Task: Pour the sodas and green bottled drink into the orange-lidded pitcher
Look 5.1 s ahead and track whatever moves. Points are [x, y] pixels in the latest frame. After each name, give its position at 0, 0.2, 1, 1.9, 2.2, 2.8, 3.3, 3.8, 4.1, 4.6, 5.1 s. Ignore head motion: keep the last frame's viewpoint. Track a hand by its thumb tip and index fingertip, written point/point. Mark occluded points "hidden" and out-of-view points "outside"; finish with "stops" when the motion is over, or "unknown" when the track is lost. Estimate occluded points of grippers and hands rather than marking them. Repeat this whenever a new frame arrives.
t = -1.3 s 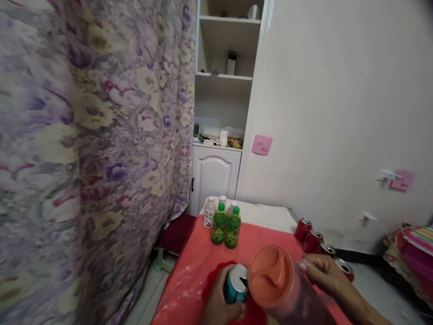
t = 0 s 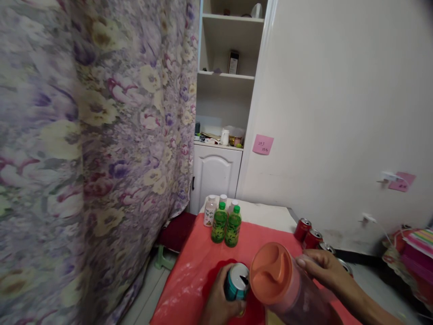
orange-lidded pitcher: [290, 290] [290, 290] [293, 291] [295, 292] [295, 292] [295, 293] stops

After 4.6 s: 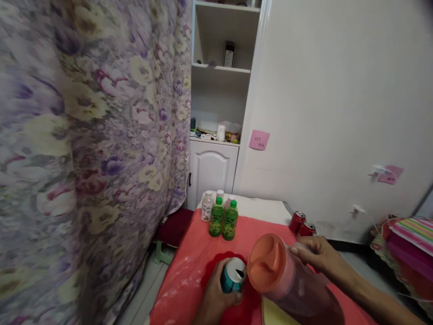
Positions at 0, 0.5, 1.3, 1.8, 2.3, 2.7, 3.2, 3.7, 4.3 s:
orange-lidded pitcher: [290, 282] [289, 282] [288, 283] [287, 283] [283, 285] [282, 280] [293, 262] [294, 265] [296, 267]
right hand: [288, 246]/[308, 261] [288, 247]/[308, 260] [286, 248]/[306, 261] [284, 248]/[304, 262] [287, 251]/[303, 269] [298, 245]/[313, 267] [328, 254]/[326, 265] [328, 259]/[329, 273] [330, 266]/[325, 278]

